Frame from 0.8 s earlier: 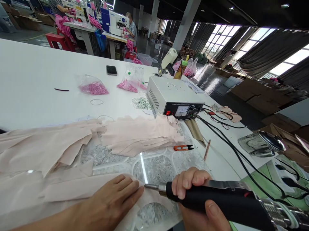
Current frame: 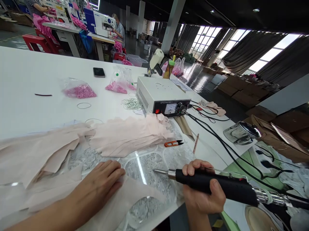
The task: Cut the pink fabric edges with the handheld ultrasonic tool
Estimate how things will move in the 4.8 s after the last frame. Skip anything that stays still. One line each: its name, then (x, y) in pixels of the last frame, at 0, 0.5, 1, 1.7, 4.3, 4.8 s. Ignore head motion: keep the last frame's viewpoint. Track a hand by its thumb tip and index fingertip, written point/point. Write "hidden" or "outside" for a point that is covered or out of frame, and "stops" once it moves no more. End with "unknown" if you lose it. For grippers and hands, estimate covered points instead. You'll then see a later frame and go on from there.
black handheld ultrasonic tool: (217, 185) (207, 184) (207, 184) (207, 184) (207, 184) (211, 187)
thin pale pink fabric piece: (113, 204) (101, 221) outside (23, 223) hidden (116, 176)
left hand: (120, 177)/(123, 182) (115, 189)/(107, 202) outside/(14, 186) outside unknown
right hand: (213, 176)/(204, 165) (152, 216)/(153, 176) (96, 178)/(79, 180) outside (169, 193)/(155, 181) (202, 199)/(214, 180)

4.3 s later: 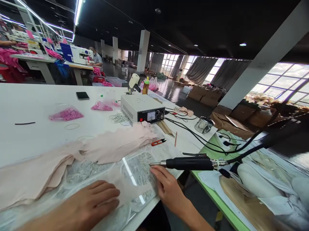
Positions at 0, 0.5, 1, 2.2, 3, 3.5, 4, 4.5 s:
black handheld ultrasonic tool: (189, 164) (191, 172) (198, 175) (215, 183) (215, 182) (216, 183) (217, 184) (218, 184)
thin pale pink fabric piece: hidden (116, 175) (111, 177) stops
right hand: (160, 179)/(148, 172) (182, 172)/(188, 158) (186, 161)/(186, 153) (196, 164)/(189, 159) stops

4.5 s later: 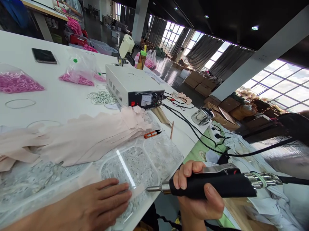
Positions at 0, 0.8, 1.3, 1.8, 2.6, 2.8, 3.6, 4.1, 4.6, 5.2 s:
black handheld ultrasonic tool: (212, 185) (212, 191) (209, 189) (207, 188) (199, 197) (200, 197) (206, 206) (215, 211) (213, 190) (212, 178)
thin pale pink fabric piece: (80, 189) (80, 188) (80, 188) (79, 189) (73, 196) (75, 193) (78, 192) (76, 193) (77, 228) (87, 209)
left hand: (106, 211)/(134, 208) (108, 211)/(135, 209) (108, 212)/(134, 210) (110, 214)/(131, 211) (116, 221)/(130, 209) (117, 220)/(131, 209) (114, 221)/(130, 211) (117, 218)/(132, 212) (108, 195)/(126, 188) (110, 193)/(129, 188)
right hand: (209, 187)/(197, 173) (201, 188)/(192, 181) (199, 187)/(190, 176) (195, 185)/(187, 178) (186, 195)/(179, 184) (188, 196)/(179, 185) (191, 206)/(182, 194) (199, 208)/(190, 193) (193, 187)/(188, 174) (192, 174)/(187, 164)

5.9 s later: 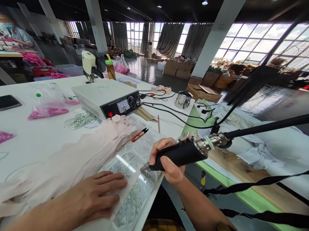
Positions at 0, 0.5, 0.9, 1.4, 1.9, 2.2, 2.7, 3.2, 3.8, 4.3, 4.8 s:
black handheld ultrasonic tool: (180, 155) (179, 153) (178, 150) (175, 148) (174, 147) (173, 148) (172, 149) (175, 159) (170, 162) (167, 172) (163, 175)
thin pale pink fabric piece: (99, 215) (90, 221) (89, 220) (84, 225) (85, 226) outside outside outside outside outside outside
left hand: (113, 210)/(118, 206) (111, 213)/(127, 198) (115, 215)/(125, 195) (111, 213)/(121, 198) (112, 214)/(124, 199) (113, 219)/(126, 201) (116, 228)/(125, 202) (113, 227)/(125, 201) (113, 224)/(125, 201) (111, 217)/(127, 201) (111, 218)/(126, 204)
right hand: (161, 157)/(160, 150) (160, 156)/(159, 148) (161, 152)/(159, 146) (161, 150)/(160, 144) (161, 150)/(159, 144) (161, 150)/(158, 144) (161, 151)/(157, 145) (166, 160)/(160, 153) (160, 163)/(156, 159) (159, 173)/(152, 166) (154, 177)/(149, 170)

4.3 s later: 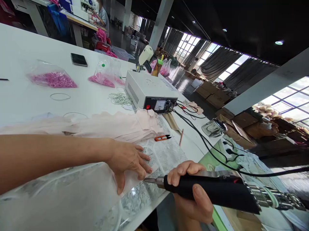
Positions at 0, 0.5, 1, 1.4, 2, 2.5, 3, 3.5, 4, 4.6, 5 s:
black handheld ultrasonic tool: (211, 191) (207, 190) (204, 200) (201, 204) (198, 207) (192, 206) (199, 210) (219, 215) (230, 200) (213, 179) (207, 180)
thin pale pink fabric piece: (80, 198) (75, 200) (72, 207) (70, 208) (68, 210) (68, 211) (67, 212) (69, 211) (90, 192) (97, 192) (113, 191)
left hand: (118, 191)/(137, 186) (117, 191)/(136, 188) (116, 197)/(134, 188) (118, 197)/(135, 188) (118, 197)/(134, 188) (118, 198)/(133, 188) (121, 197)/(133, 188) (124, 186)/(132, 187) (102, 217)/(123, 215) (105, 207)/(123, 187) (114, 194)/(131, 185)
right hand: (199, 186)/(192, 175) (193, 186)/(188, 176) (188, 193)/(182, 183) (188, 202)/(180, 189) (185, 207)/(176, 193) (179, 206)/(171, 193) (187, 210)/(177, 195) (205, 214)/(193, 196) (215, 195)/(205, 181) (204, 175)/(199, 166) (200, 174)/(194, 167)

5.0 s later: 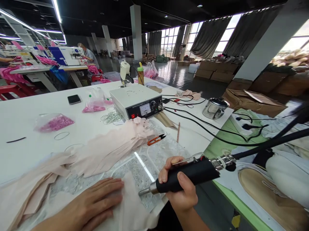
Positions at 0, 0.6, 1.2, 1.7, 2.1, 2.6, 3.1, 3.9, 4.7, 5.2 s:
black handheld ultrasonic tool: (187, 176) (172, 168) (174, 166) (174, 166) (174, 164) (167, 161) (165, 159) (165, 160) (163, 161) (161, 161)
thin pale pink fabric piece: (106, 209) (110, 202) (113, 196) (108, 199) (104, 201) (99, 204) stops
right hand: (180, 172)/(173, 165) (165, 162)/(161, 158) (165, 164)/(160, 157) (165, 163)/(161, 157) (166, 162)/(162, 156) (159, 157)/(156, 152) (156, 156)/(153, 151) (157, 158)/(154, 152) (154, 158)/(152, 156) (152, 159)/(150, 156)

